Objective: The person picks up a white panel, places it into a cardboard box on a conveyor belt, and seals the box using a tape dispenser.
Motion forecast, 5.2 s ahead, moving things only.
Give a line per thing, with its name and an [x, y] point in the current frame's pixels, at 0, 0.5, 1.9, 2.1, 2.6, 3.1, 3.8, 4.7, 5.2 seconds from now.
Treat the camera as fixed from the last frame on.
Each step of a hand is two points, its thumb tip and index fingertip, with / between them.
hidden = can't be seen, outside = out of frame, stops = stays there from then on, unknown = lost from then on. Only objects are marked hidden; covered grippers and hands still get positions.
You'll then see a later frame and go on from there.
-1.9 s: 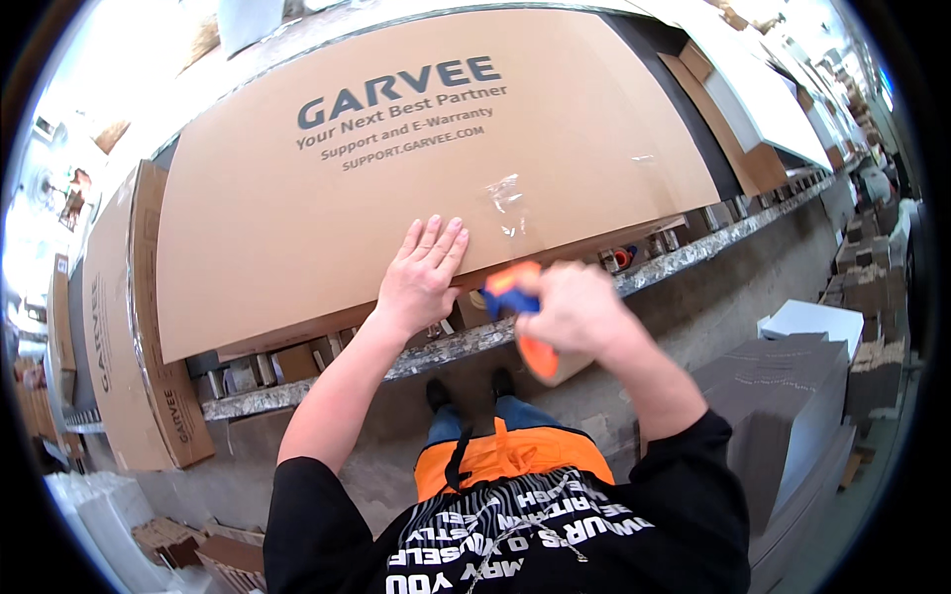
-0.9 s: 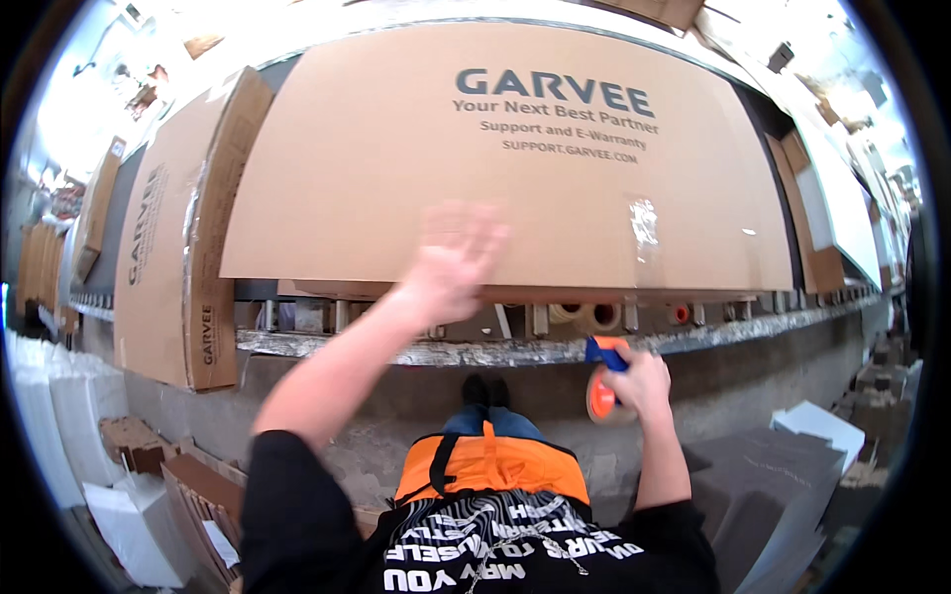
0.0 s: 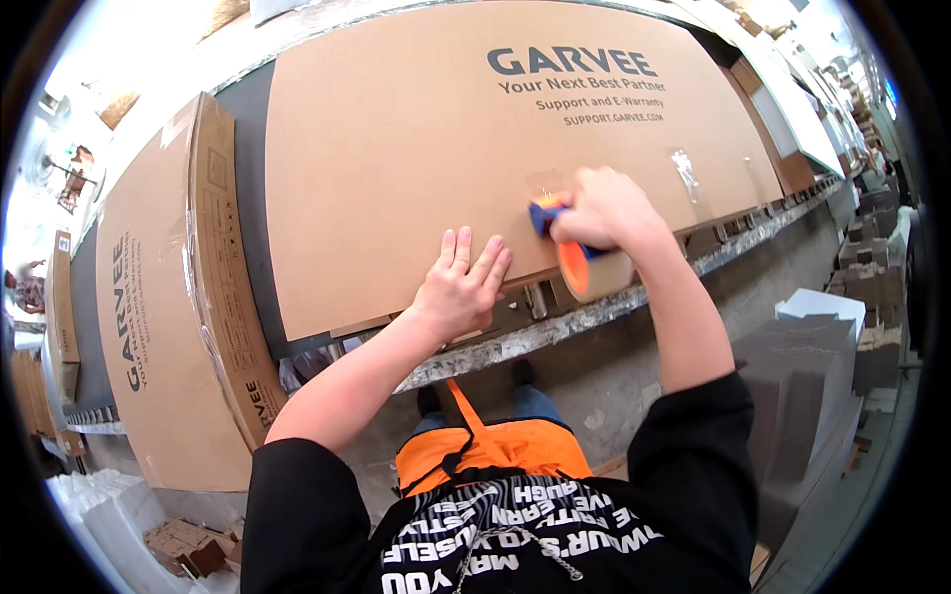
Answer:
blue and orange tape dispenser: [574, 245] [514, 332] [487, 356] [495, 352] [538, 292] [521, 282] [723, 220] [791, 289] [760, 283]
left hand: [494, 293]/[503, 250] [439, 317]/[436, 267] [422, 351]/[448, 330] [442, 343]/[455, 337] [332, 313]/[331, 315] [290, 320]/[271, 333] [526, 252]/[503, 220] [605, 250]/[598, 200] [327, 346]/[282, 287]
right hand: [569, 235]/[582, 216] [512, 343]/[520, 321] [519, 380]/[486, 383] [549, 378]/[512, 386] [585, 303]/[538, 295] [566, 296]/[519, 275] [743, 241]/[728, 224] [786, 287]/[770, 272] [768, 287]/[741, 236]

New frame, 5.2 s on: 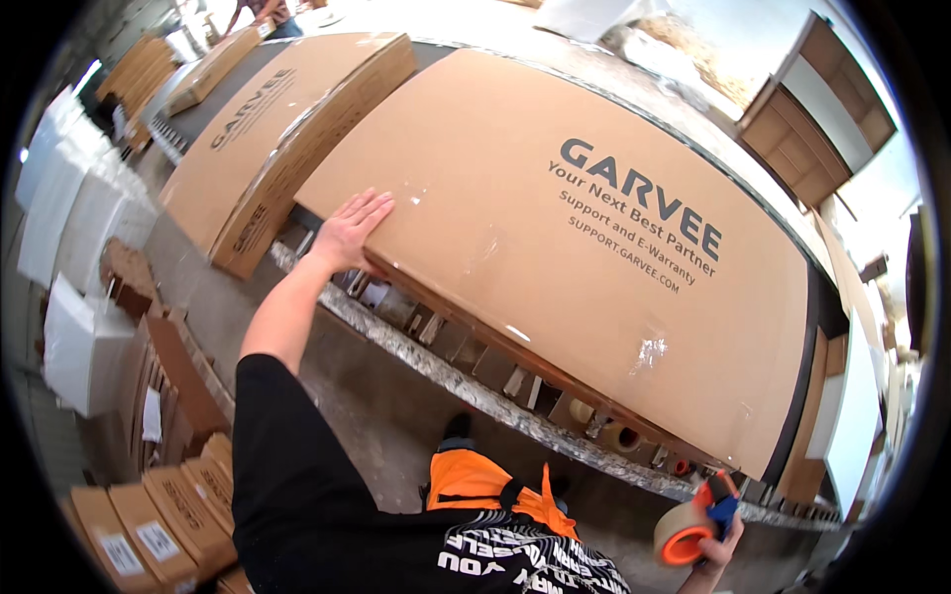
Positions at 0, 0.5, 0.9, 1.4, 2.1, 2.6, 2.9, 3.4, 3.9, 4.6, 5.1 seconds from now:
blue and orange tape dispenser: [697, 523] [735, 339] [548, 443] [548, 443] [548, 443] [548, 443] [548, 443] [548, 443] [486, 387] [626, 545] [537, 583]
large GARVEE cardboard box: [580, 249] [580, 249] [555, 268] [537, 229] [555, 298] [548, 316] [517, 297] [532, 298] [521, 296] stops
left hand: [376, 269]/[390, 203] [431, 305]/[414, 238] [555, 359]/[553, 351] [556, 348]/[558, 340] [464, 478]/[442, 435] [500, 495]/[516, 475] [498, 495]/[487, 469] [567, 506]/[600, 462] [582, 492]/[615, 456] [582, 489]/[654, 453] [368, 463]/[399, 412]
right hand: [704, 543]/[724, 487] [720, 344]/[724, 327] [757, 249]/[766, 242] [765, 223]/[765, 230] [717, 432]/[721, 435] [663, 495]/[693, 482] [621, 505]/[605, 500] [692, 479]/[712, 468] [483, 357]/[511, 319] [613, 528]/[620, 518] [539, 567]/[552, 552]

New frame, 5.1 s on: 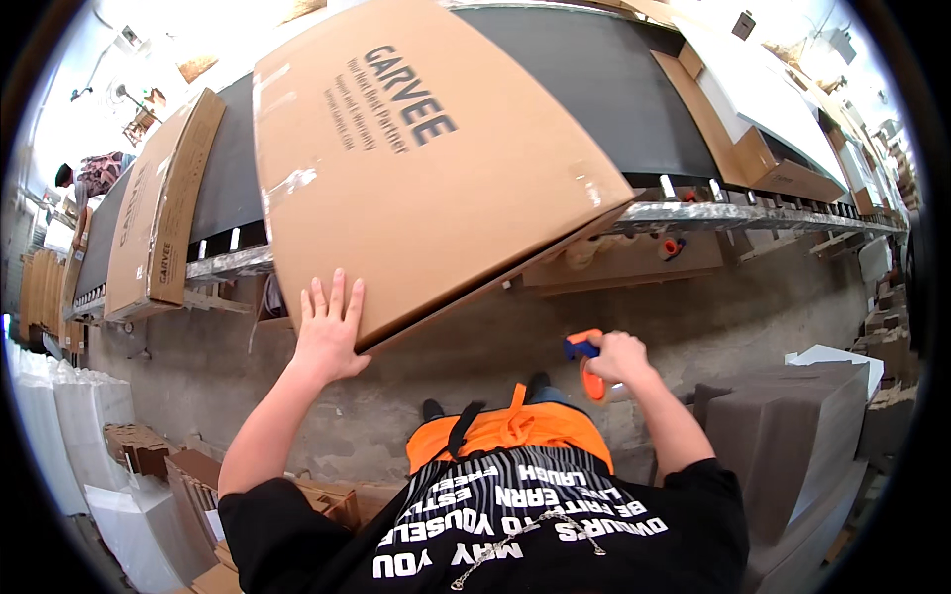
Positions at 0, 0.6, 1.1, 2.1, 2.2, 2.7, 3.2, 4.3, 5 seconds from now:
blue and orange tape dispenser: [594, 365] [358, 358] [506, 353] [534, 284] [520, 289] [305, 393] [266, 344] [358, 420] [572, 260]
left hand: [366, 358]/[356, 283] [363, 356]/[330, 288] [342, 367]/[336, 319] [582, 233]/[568, 221] [584, 233]/[567, 223] [367, 341]/[379, 332] [310, 360]/[332, 371] [305, 361]/[327, 355] [521, 271]/[533, 185]
right hand: [591, 364]/[592, 347] [377, 371]/[383, 345] [521, 365]/[518, 323] [544, 301]/[547, 270] [531, 312]/[537, 275] [310, 410]/[340, 381] [255, 364]/[267, 339] [347, 435]/[361, 415] [596, 265]/[601, 228]

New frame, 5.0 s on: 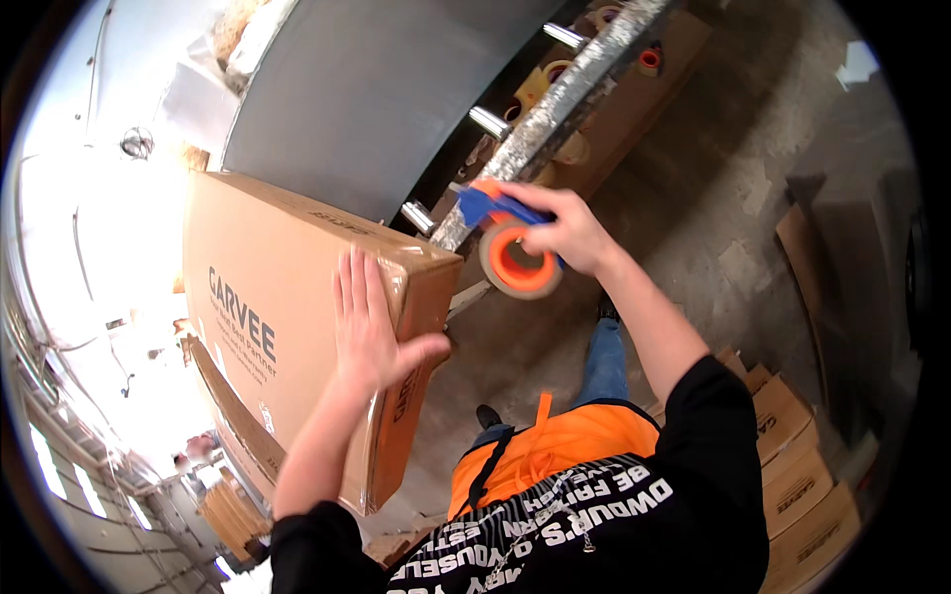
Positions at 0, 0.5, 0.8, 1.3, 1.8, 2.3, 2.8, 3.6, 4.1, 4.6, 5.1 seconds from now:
blue and orange tape dispenser: [511, 239] [502, 314] [526, 362] [466, 446] [448, 293] [278, 40] [314, 154] [310, 125] [250, 160] [216, 219] [216, 219]
large GARVEE cardboard box: [290, 319] [290, 319] [290, 319] [290, 319] [318, 319] [250, 268] [251, 285] [237, 231] [238, 260] [241, 297] [261, 299]
left hand: [444, 339]/[365, 257] [435, 347]/[351, 272] [421, 347]/[350, 281] [354, 343]/[316, 285] [347, 499]/[362, 481] [452, 317]/[437, 283] [289, 362]/[297, 361] [300, 432]/[304, 416] [279, 403]/[272, 386] [225, 333]/[232, 334] [239, 355]/[247, 354]
right hand: [529, 241]/[500, 185] [515, 289]/[469, 278] [538, 354]/[500, 331] [471, 452]/[427, 419] [404, 349]/[402, 268] [240, 69]/[229, 72] [258, 185]/[264, 181] [350, 42]/[346, 30] [234, 149]/[237, 147] [314, 300]/[325, 246] [333, 227]/[337, 172]

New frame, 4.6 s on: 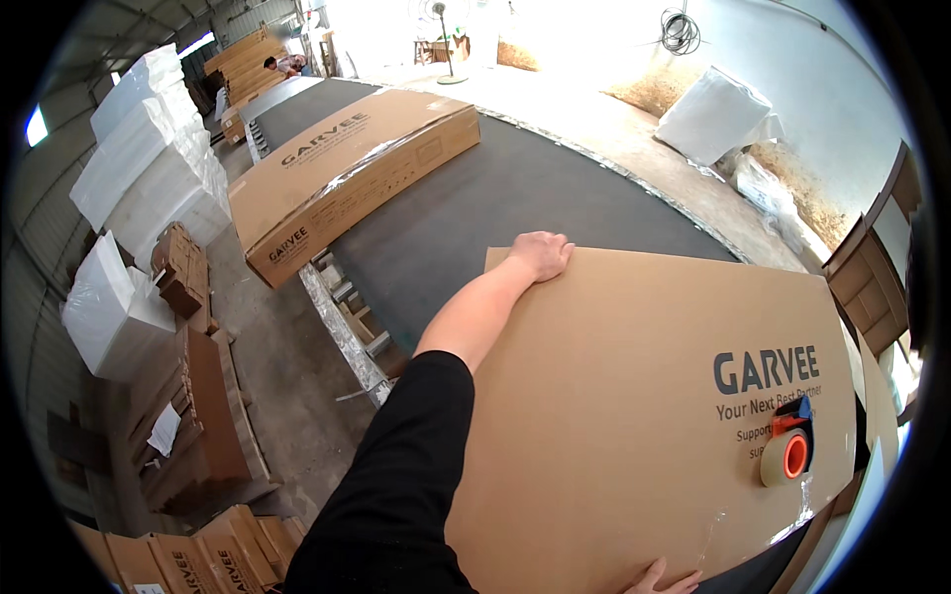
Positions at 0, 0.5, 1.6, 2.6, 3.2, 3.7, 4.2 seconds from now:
blue and orange tape dispenser: [788, 443] [788, 443] [788, 443] [788, 443] [740, 513] outside outside
large GARVEE cardboard box: [676, 408] [669, 458] [681, 576] [681, 517] [669, 466] stops
left hand: [573, 250]/[558, 248] [552, 301]/[541, 300] outside outside outside outside outside
right hand: [657, 557]/[698, 573] [705, 569]/[737, 567] outside outside [746, 528]/[770, 505] outside outside

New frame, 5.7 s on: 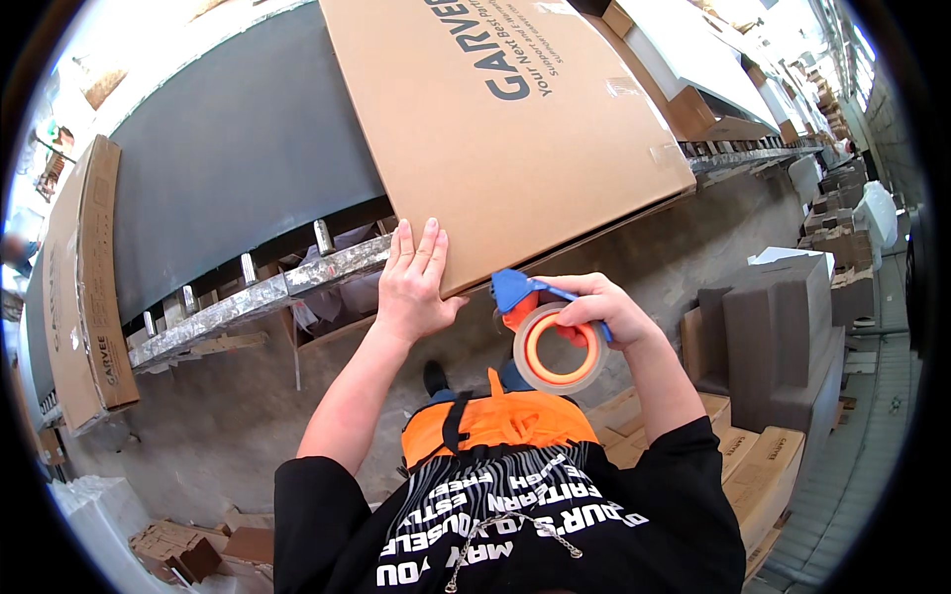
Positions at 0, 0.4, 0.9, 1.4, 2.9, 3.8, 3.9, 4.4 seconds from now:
blue and orange tape dispenser: [550, 331] [559, 249] [503, 344] [553, 326] [693, 219] [660, 236] [657, 243] [622, 238]
left hand: [457, 299]/[441, 234] [456, 299]/[440, 234] [445, 303]/[427, 244] [412, 316]/[388, 255] [685, 195]/[691, 177] [657, 164]/[656, 164] [643, 166]/[641, 165] [624, 177]/[630, 180]
right hand: [568, 317]/[526, 290] [591, 236]/[557, 210] [507, 360]/[519, 332] [564, 326]/[553, 298] [710, 224]/[688, 205] [680, 237]/[662, 220] [677, 243]/[662, 218] [636, 252]/[653, 225]

